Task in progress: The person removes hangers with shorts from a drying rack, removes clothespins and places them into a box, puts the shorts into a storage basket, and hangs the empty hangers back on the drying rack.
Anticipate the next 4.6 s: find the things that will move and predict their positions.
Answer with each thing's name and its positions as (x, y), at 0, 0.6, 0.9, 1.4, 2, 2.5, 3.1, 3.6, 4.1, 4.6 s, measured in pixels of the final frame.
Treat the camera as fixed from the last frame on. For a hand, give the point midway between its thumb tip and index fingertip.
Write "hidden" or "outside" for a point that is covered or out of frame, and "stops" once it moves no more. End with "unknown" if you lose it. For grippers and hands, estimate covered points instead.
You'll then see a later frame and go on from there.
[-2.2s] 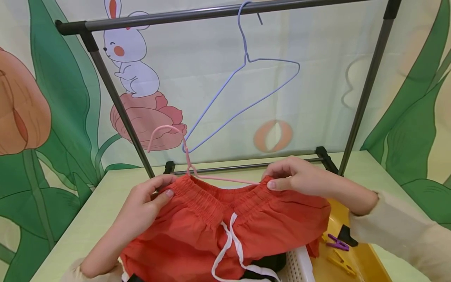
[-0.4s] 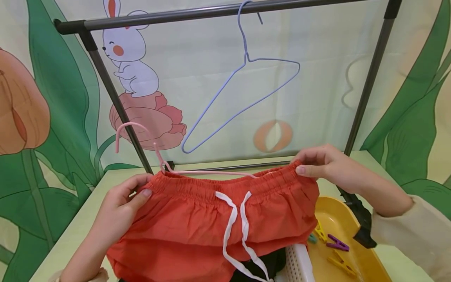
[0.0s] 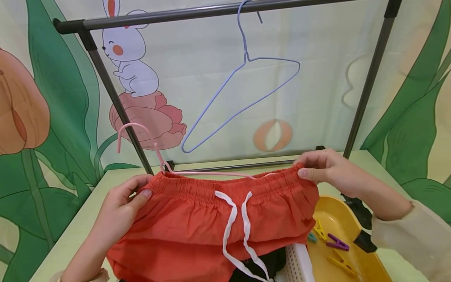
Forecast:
red shorts with white drawstring: (211, 223) (212, 224) (210, 225) (203, 231) (198, 237) (194, 237) (198, 242) (201, 244) (202, 244) (207, 243)
pink wire hanger: (175, 175) (174, 175) (171, 173) (168, 173) (165, 173) (169, 176) (177, 181) (186, 187) (188, 189) (190, 191)
left hand: (158, 180) (157, 178) (154, 176) (151, 175) (147, 175) (151, 177) (163, 181) (169, 185) stops
right hand: (282, 170) (287, 178) (281, 183) (268, 196) (256, 212) (247, 226) (240, 241) (237, 255) (239, 237) (246, 198)

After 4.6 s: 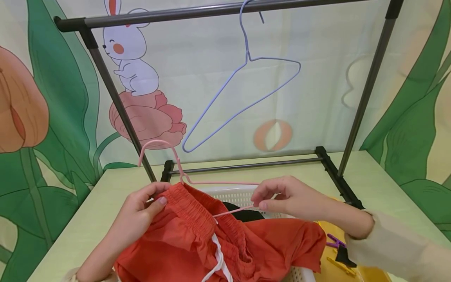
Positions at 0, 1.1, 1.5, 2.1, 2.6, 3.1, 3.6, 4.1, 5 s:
pink wire hanger: (190, 190) (196, 193) (198, 195) (200, 195) (208, 192) (224, 185) (240, 178) (255, 175) (281, 169)
left hand: (172, 186) (179, 190) (181, 190) (182, 189) (183, 189) (182, 189) (181, 190) (180, 190) (175, 192)
right hand: (247, 198) (250, 183) (249, 188) (251, 188) (259, 184) (273, 179) (287, 174) (301, 172) (327, 167)

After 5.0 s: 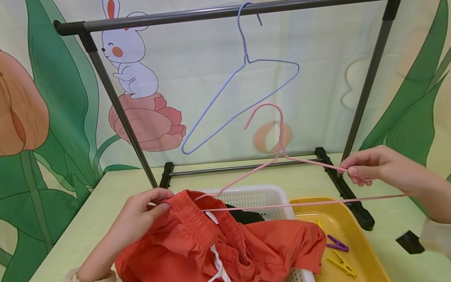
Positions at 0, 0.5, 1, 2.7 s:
pink wire hanger: (280, 170) (298, 158) (307, 143) hidden
right hand: (326, 168) (339, 162) (346, 154) unknown

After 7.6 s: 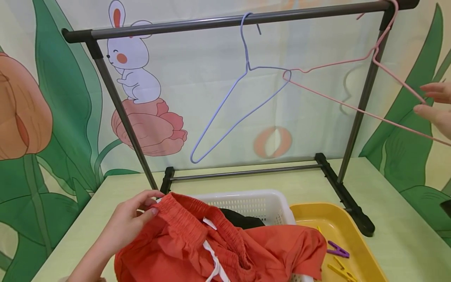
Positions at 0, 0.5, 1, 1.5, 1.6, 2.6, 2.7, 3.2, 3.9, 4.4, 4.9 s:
red shorts with white drawstring: (213, 248) (214, 249) (214, 250) (214, 253) (214, 253) (218, 256) stops
left hand: (164, 195) (161, 199) (159, 204) (156, 214) (156, 215) (152, 232) (152, 232) (158, 233) (172, 232) (193, 243) (204, 245)
right hand: (393, 101) (351, 124) (318, 160) (297, 193) (296, 196) (289, 217) (289, 218) (279, 217) (266, 217) (258, 225) (251, 244)

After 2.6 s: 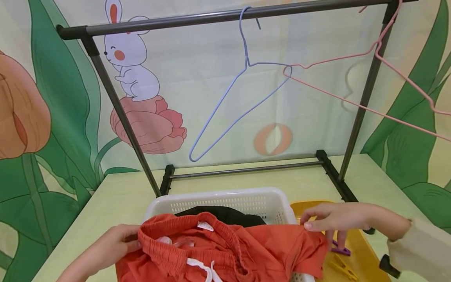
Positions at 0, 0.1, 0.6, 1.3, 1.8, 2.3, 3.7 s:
left hand: (152, 230) (152, 230) (158, 231) (171, 231) (192, 241) (204, 244) (221, 250)
right hand: (289, 216) (289, 216) (280, 215) (266, 215) (258, 223) (251, 243) (240, 256)

